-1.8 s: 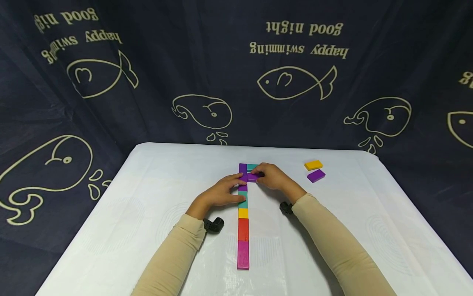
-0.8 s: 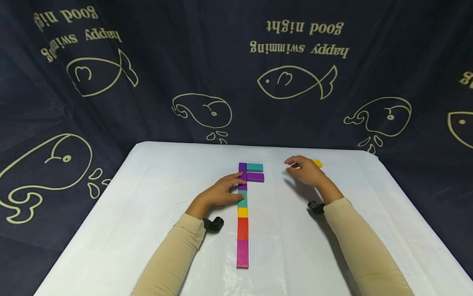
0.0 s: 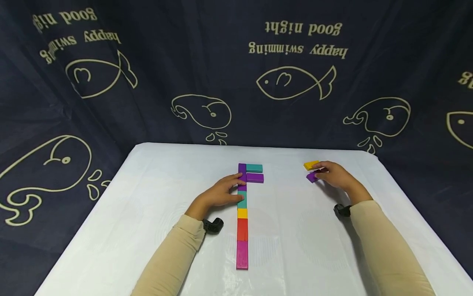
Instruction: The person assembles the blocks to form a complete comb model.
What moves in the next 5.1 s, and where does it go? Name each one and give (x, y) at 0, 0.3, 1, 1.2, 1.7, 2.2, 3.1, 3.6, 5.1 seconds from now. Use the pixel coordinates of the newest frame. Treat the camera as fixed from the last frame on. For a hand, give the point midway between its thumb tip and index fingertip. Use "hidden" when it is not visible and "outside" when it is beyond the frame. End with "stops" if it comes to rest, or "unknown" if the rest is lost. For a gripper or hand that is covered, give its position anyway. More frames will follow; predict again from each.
purple rectangular block: (315, 176) (312, 175) (312, 176) (311, 177) (312, 177) (306, 176) (283, 177) (272, 181) (256, 188)
right hand: (316, 172) (317, 174) (316, 177) (315, 178) (315, 178) (309, 177) (287, 179) (275, 184) (258, 190)

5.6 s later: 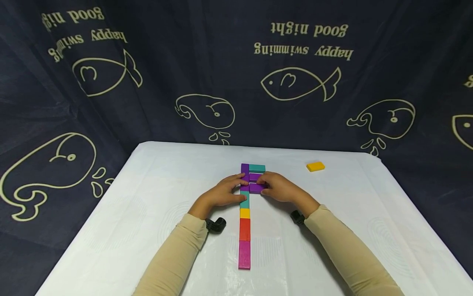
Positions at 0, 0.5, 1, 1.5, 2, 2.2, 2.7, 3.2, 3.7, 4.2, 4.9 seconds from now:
yellow rectangular block: (316, 166) (316, 166) (316, 166) (316, 166) (316, 166) (315, 166) (314, 167) (313, 170) (302, 173) (288, 178) (267, 191)
right hand: (260, 190) (259, 190) (259, 190) (285, 172) (318, 166) (319, 166) (318, 168) (316, 172) (305, 175) (292, 181) (269, 193)

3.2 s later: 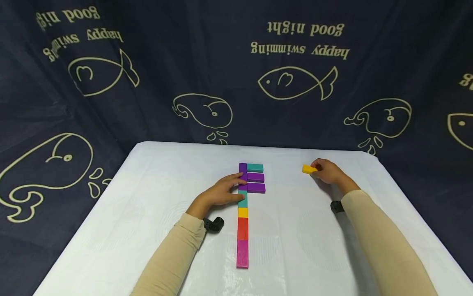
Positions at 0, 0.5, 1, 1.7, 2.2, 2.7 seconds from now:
yellow rectangular block: (310, 169) (300, 172) (285, 177) (265, 191) (258, 197) (257, 198)
right hand: (314, 171) (303, 174) (289, 180) (267, 192) (259, 198) (257, 202)

